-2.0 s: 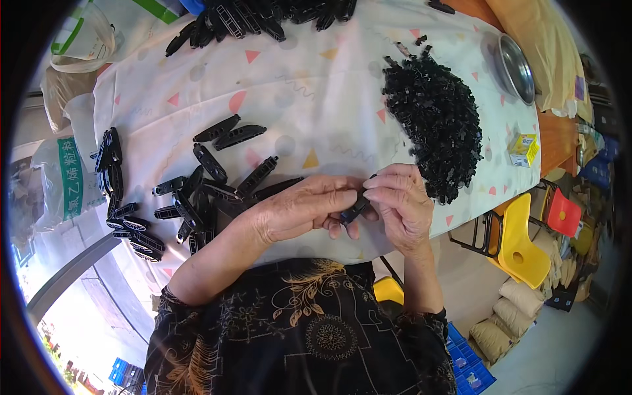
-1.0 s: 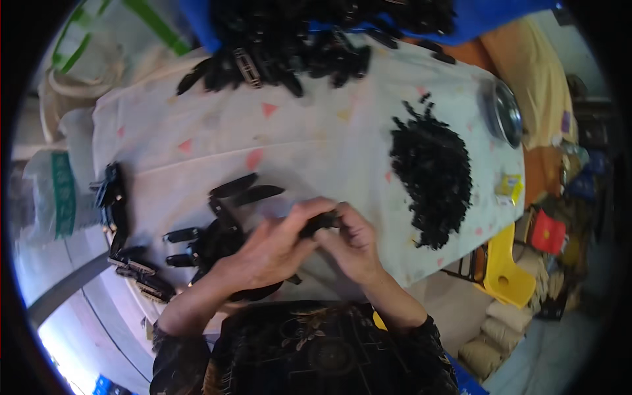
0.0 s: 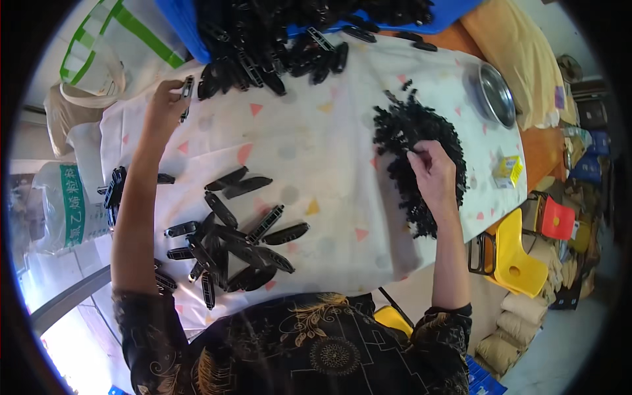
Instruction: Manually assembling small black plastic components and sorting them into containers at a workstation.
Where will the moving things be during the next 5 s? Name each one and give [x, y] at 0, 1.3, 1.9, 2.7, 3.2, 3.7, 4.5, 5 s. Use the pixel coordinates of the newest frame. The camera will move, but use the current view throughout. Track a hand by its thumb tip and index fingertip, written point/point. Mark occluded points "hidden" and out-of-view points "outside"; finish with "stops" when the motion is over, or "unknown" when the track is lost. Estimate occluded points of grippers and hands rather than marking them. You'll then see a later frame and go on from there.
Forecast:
black oblong plastic housing: [187, 97] [377, 176] [369, 199] [354, 188] [350, 208] [302, 259] stops
small black plastic clip: [412, 149] [404, 187] hidden hidden hidden hidden hidden hidden
small black plastic clip: hidden hidden hidden hidden hidden hidden [398, 179] [354, 179]
left hand: [187, 100]/[183, 88] [369, 173]/[381, 166] [358, 199]/[369, 186] [351, 209]/[356, 168] [353, 226]/[360, 188] [249, 107]/[266, 87] [230, 78]/[245, 66] [336, 177]/[348, 152]
right hand: [411, 154]/[418, 151] [409, 192]/[409, 192] [386, 215]/[381, 210] [357, 195]/[356, 169] [351, 217]/[348, 200] [403, 139]/[409, 137] [403, 178]/[404, 174] [358, 187]/[362, 187]

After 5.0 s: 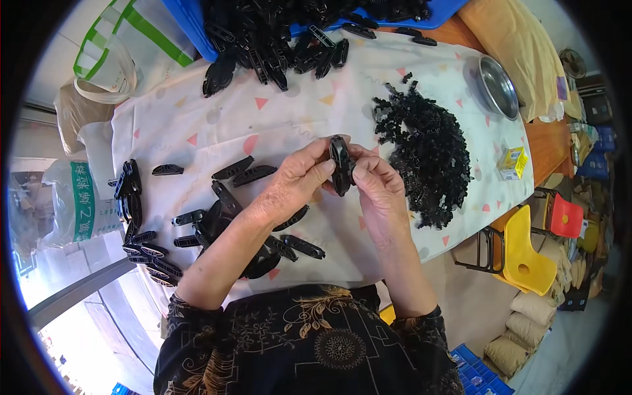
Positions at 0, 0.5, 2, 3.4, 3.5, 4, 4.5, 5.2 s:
black oblong plastic housing: [340, 165] [338, 168] [312, 206] stops
black oblong plastic housing: hidden hidden hidden [310, 142] [313, 147] [323, 165] [334, 184] [332, 170]
left hand: [334, 162]/[346, 139] [331, 167]/[345, 145] [245, 68]/[264, 57] [302, 146]/[304, 123] [306, 152]/[308, 129] [312, 168]/[321, 150] [325, 188]/[334, 170] [331, 195]/[330, 148]
right hand: [357, 171]/[360, 172] [350, 176]/[351, 177] [407, 145]/[403, 137] [357, 169]/[360, 170] [354, 169]/[356, 171] [352, 180]/[355, 180] [350, 197]/[345, 192] [330, 180]/[329, 160]

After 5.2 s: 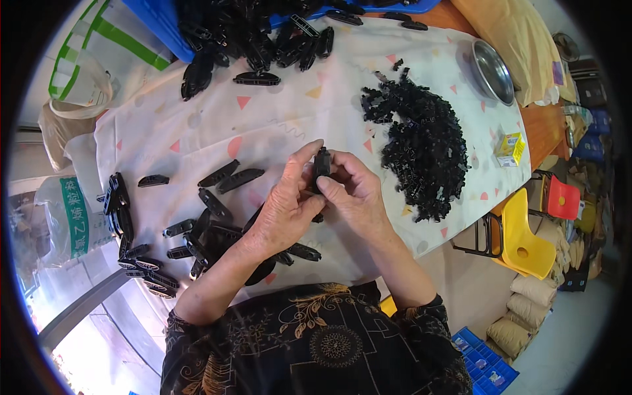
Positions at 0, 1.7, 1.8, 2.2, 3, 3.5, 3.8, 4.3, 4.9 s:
black oblong plastic housing: [321, 170] [313, 246] stops
black oblong plastic housing: [257, 79] [312, 148] [315, 152] [321, 174] [330, 184] [336, 196] [336, 192] [330, 166] [294, 164]
left hand: [322, 195]/[317, 145] [316, 151]/[316, 133] [317, 155]/[318, 137] [316, 179]/[322, 160] [324, 186]/[336, 170] [328, 196]/[340, 181] [330, 203]/[335, 181] [334, 190]/[327, 141] [322, 127]/[326, 106]
right hand: [319, 180]/[317, 158] [397, 127]/[398, 124] [398, 128]/[399, 124] [388, 123]/[388, 115] [360, 183]/[362, 183] [358, 208]/[349, 203] [355, 204]/[347, 197] [332, 180]/[330, 155] [381, 111]/[385, 108]

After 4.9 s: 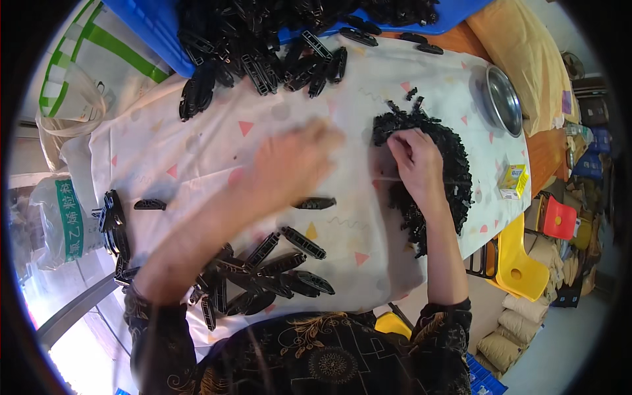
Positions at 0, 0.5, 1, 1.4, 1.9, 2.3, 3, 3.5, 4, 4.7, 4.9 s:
black oblong plastic housing: hidden hidden [354, 179] [367, 208] [367, 211] [364, 205] [358, 196] [355, 189] [334, 187] [305, 185] [305, 185]
black oblong plastic housing: hidden hidden [343, 65] [343, 65] [343, 65] [343, 65] [343, 65] [343, 65] [343, 65] [342, 124] [373, 183]
small black plastic clip: hidden [367, 131] [371, 175] [377, 204] hidden hidden hidden hidden hidden hidden hidden
small black plastic clip: hidden hidden hidden [383, 148] [383, 148] [383, 148] [383, 148] [383, 148] [383, 147] [395, 180] [388, 197]
left hand: [329, 162]/[335, 140] [317, 95]/[329, 83] [348, 171]/[349, 167] [357, 195]/[363, 195] [358, 200]/[361, 197] [356, 198]/[359, 192] [353, 195]/[354, 186] [352, 209]/[349, 160] [337, 165]/[340, 146] [327, 137]/[318, 122] [366, 195]/[365, 173]
right hand: [391, 143]/[395, 140] [370, 139]/[375, 129] [377, 174]/[375, 172] [382, 206]/[382, 204] [377, 213]/[378, 214] [376, 205]/[377, 207] [371, 197]/[371, 199] [355, 199]/[354, 175] [386, 162]/[390, 148] [404, 182]/[403, 174] [396, 201]/[395, 190]

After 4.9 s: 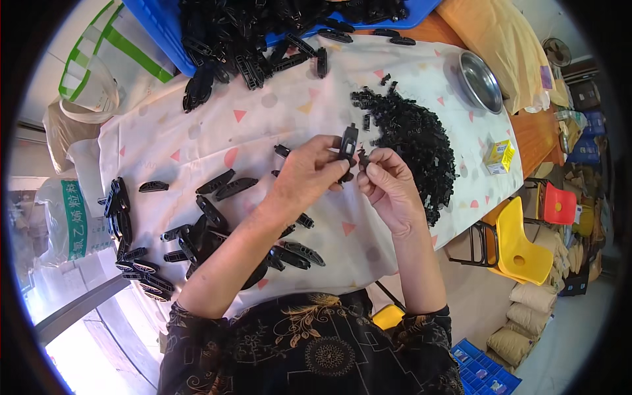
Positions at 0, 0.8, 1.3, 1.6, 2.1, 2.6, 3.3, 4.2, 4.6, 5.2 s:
black oblong plastic housing: [348, 150] [346, 184] [337, 169] [330, 155] [332, 170] [291, 151] stops
black oblong plastic housing: [322, 62] [322, 62] [322, 62] [322, 62] [322, 62] [326, 101] [334, 184] [342, 184] [343, 191] [354, 160]
small black plastic clip: [366, 122] [366, 122] [366, 122] [366, 122] [366, 122] [358, 119] [359, 184] [351, 192] hidden hidden
left hand: [344, 163]/[343, 147] [340, 197]/[346, 164] [336, 191]/[333, 158] [332, 181]/[326, 137] [332, 187]/[341, 165] [323, 74]/[315, 55] [346, 196]/[337, 173] [342, 200]/[341, 171] [347, 216]/[346, 175] [346, 181]/[359, 143]
right hand: [372, 166]/[370, 157] [371, 194]/[366, 192] [351, 178]/[351, 154] [332, 166]/[330, 149] [371, 141]/[373, 134] [371, 130]/[374, 126] [374, 194]/[374, 194] [354, 202]/[355, 201] [347, 200]/[358, 189] [363, 166]/[364, 151]

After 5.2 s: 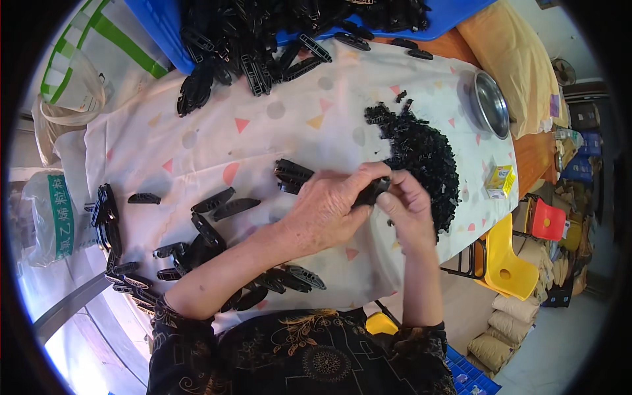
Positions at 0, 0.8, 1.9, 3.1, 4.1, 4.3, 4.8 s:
black oblong plastic housing: [301, 68] [314, 63] [364, 217] [354, 208] [355, 133] hidden hidden
black oblong plastic housing: [315, 48] [315, 48] [315, 48] [315, 48] [315, 48] [321, 56] [335, 73]
small black plastic clip: hidden [386, 131] [384, 213] [360, 217] hidden hidden hidden
left hand: [358, 208]/[376, 170] [292, 95]/[312, 82] [357, 215]/[363, 193] [344, 214]/[350, 189] [355, 148]/[369, 123] [316, 61]/[327, 51] [320, 79]/[326, 70]
right hand: [379, 196]/[380, 178] [392, 138]/[395, 134] [396, 222]/[395, 224] [363, 224]/[368, 219] [382, 149]/[383, 136] [407, 104]/[416, 106] [402, 96]/[409, 96]

